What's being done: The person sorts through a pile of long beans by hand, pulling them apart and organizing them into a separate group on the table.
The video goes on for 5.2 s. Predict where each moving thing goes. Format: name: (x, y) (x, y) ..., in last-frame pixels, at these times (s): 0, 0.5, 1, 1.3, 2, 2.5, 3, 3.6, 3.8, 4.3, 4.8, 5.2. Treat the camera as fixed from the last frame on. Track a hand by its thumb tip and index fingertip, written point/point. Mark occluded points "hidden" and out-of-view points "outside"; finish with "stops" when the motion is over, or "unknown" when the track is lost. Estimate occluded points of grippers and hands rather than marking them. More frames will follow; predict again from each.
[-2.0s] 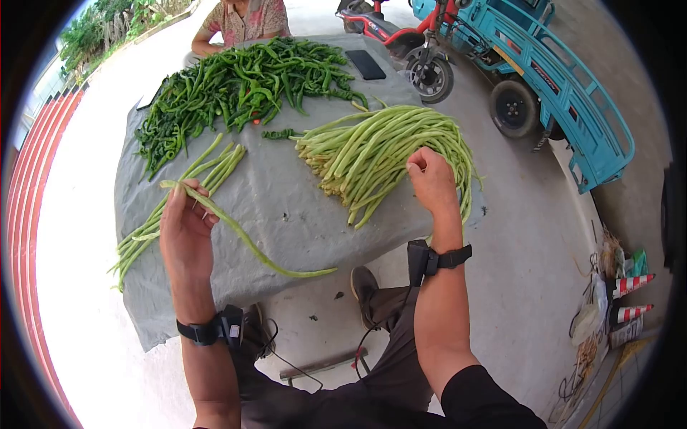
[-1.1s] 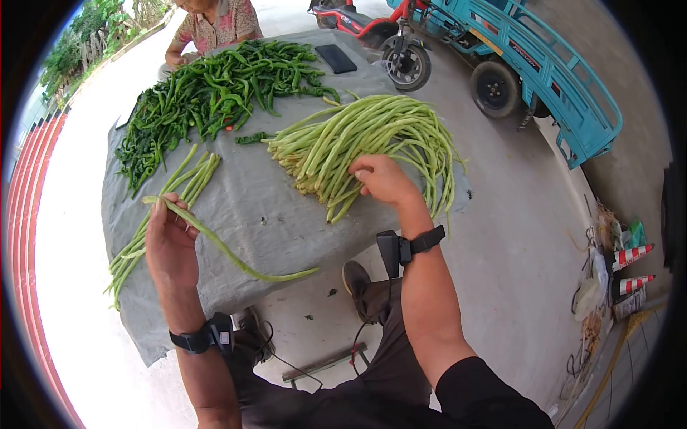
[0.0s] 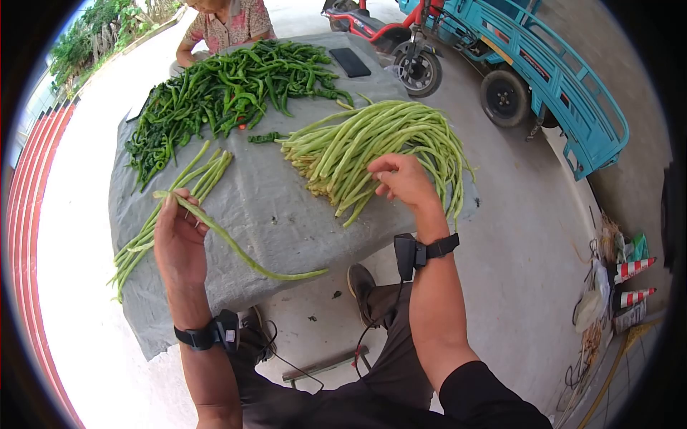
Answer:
long green bean: (236, 248) (236, 247) (237, 248) (235, 247) (230, 237) (232, 241) (230, 250) (226, 242) (241, 222) (276, 203) (274, 197) (272, 198)
long green bean: hidden hidden (408, 145) (412, 149) (261, 223) (237, 239) (240, 252) (233, 241) (248, 224) (279, 206) (277, 198) (275, 200)
left hand: (167, 197)/(185, 192) (168, 197)/(188, 191) (170, 197)/(189, 192) (170, 198)/(189, 193) (194, 204)/(217, 192) (196, 205)/(217, 198) (205, 209)/(221, 206) (203, 214)/(231, 195) (212, 215)/(261, 213) (216, 211)/(265, 217) (253, 230)/(257, 217) (256, 231)/(250, 220)
right hand: (381, 176)/(372, 171) (372, 162)/(370, 146) (365, 163)/(369, 151) (373, 150)/(379, 144) (243, 222)/(257, 210) (235, 237)/(246, 225) (225, 239)/(234, 231) (221, 219)/(225, 216) (254, 177)/(253, 176) (351, 123)/(343, 122) (346, 127)/(338, 123) (337, 131)/(328, 127)

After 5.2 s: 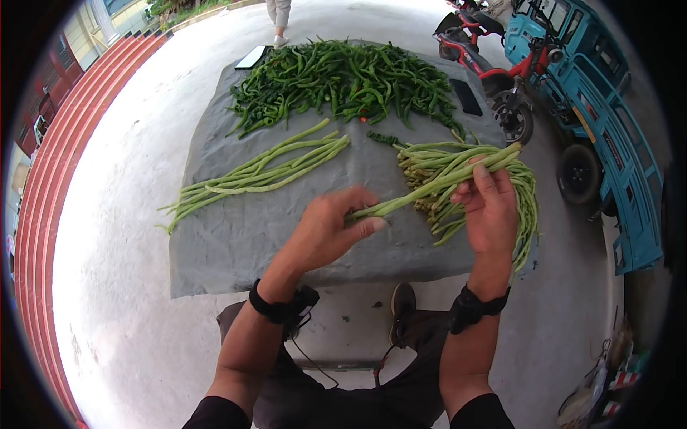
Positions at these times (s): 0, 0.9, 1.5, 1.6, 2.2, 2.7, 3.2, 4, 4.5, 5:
long green bean: (408, 198) (398, 204) (387, 206) (384, 205) (297, 165) (250, 171) (261, 165) (260, 167) hidden hidden
long green bean: (410, 201) (400, 206) (390, 208) (387, 207) (301, 167) (259, 169) (264, 169) (264, 171) (265, 169) hidden
left hand: (379, 221)/(374, 209) (381, 219)/(375, 213) (375, 219)/(369, 210) (372, 219)/(366, 207) (305, 173)/(297, 162) (261, 170)/(254, 164) (267, 171)/(261, 163) (297, 163)/(297, 156) (295, 153)/(291, 148) (299, 152)/(297, 149)
right hand: (483, 165)/(474, 158) (465, 169)/(457, 164) (455, 171)/(451, 167) (452, 170)/(449, 166) (417, 162)/(410, 137) (403, 176)/(393, 162) (399, 190)/(389, 181) (409, 189)/(400, 181) (414, 190)/(405, 182) (413, 191)/(406, 184)

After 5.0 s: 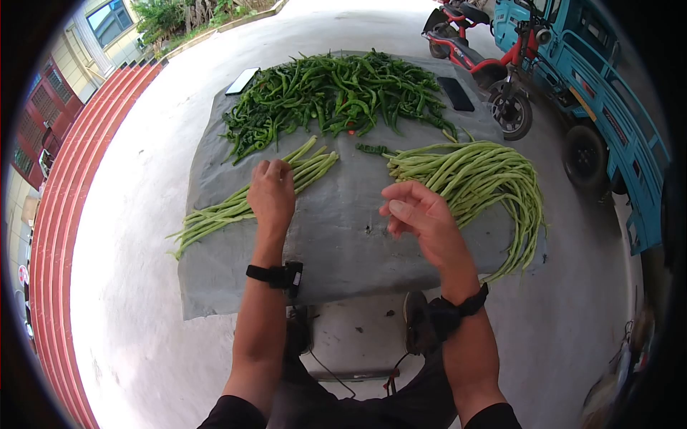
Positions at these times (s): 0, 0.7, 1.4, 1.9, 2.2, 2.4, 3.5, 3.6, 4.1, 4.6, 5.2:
long wavy green bean: hidden hidden hidden (500, 207) (500, 207) (502, 210) (424, 261) (419, 262) (361, 232) (299, 203) (300, 200)
left hand: (287, 174)/(285, 171) (321, 184)/(320, 187) (308, 183)/(310, 188) unknown
right hand: (394, 203)/(388, 196) (390, 216)/(391, 216) (509, 204)/(510, 202) (470, 221)/(471, 215) (464, 225)/(463, 216) (470, 220)/(469, 213) (373, 223)/(378, 221) (368, 223)/(372, 221) (351, 228)/(352, 226) (389, 220)/(385, 209) (426, 215)/(427, 212)

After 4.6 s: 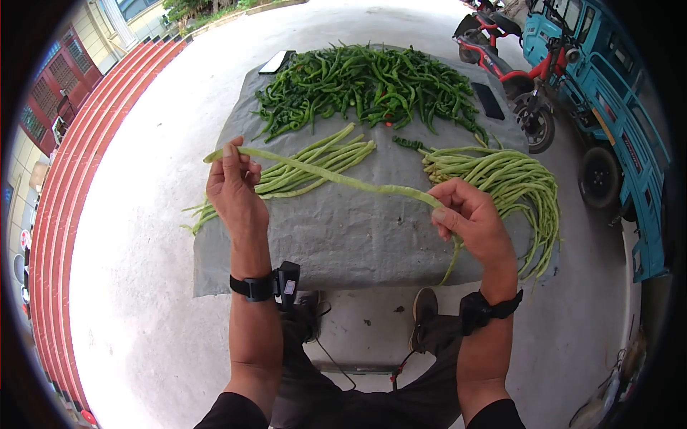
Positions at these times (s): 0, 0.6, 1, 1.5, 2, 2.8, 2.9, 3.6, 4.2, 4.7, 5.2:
long wavy green bean: (354, 183) (353, 181) (361, 189) (377, 199) (393, 175) (391, 185) (391, 187) (391, 192) (350, 211) stops
left hand: (225, 147)/(239, 140) (202, 154)/(214, 148) (198, 158)/(209, 151) (197, 160)/(208, 153) (205, 158)/(216, 149) (211, 155)/(223, 149) stops
right hand: (435, 212)/(431, 201) (466, 211)/(466, 209) (484, 208)/(478, 204) (501, 197)/(489, 194) (528, 183)/(511, 162) (528, 176)/(514, 166) (527, 176)/(514, 167) (525, 178)/(511, 170) (559, 186)/(550, 187) (484, 239)/(482, 227) (483, 245)/(477, 233)

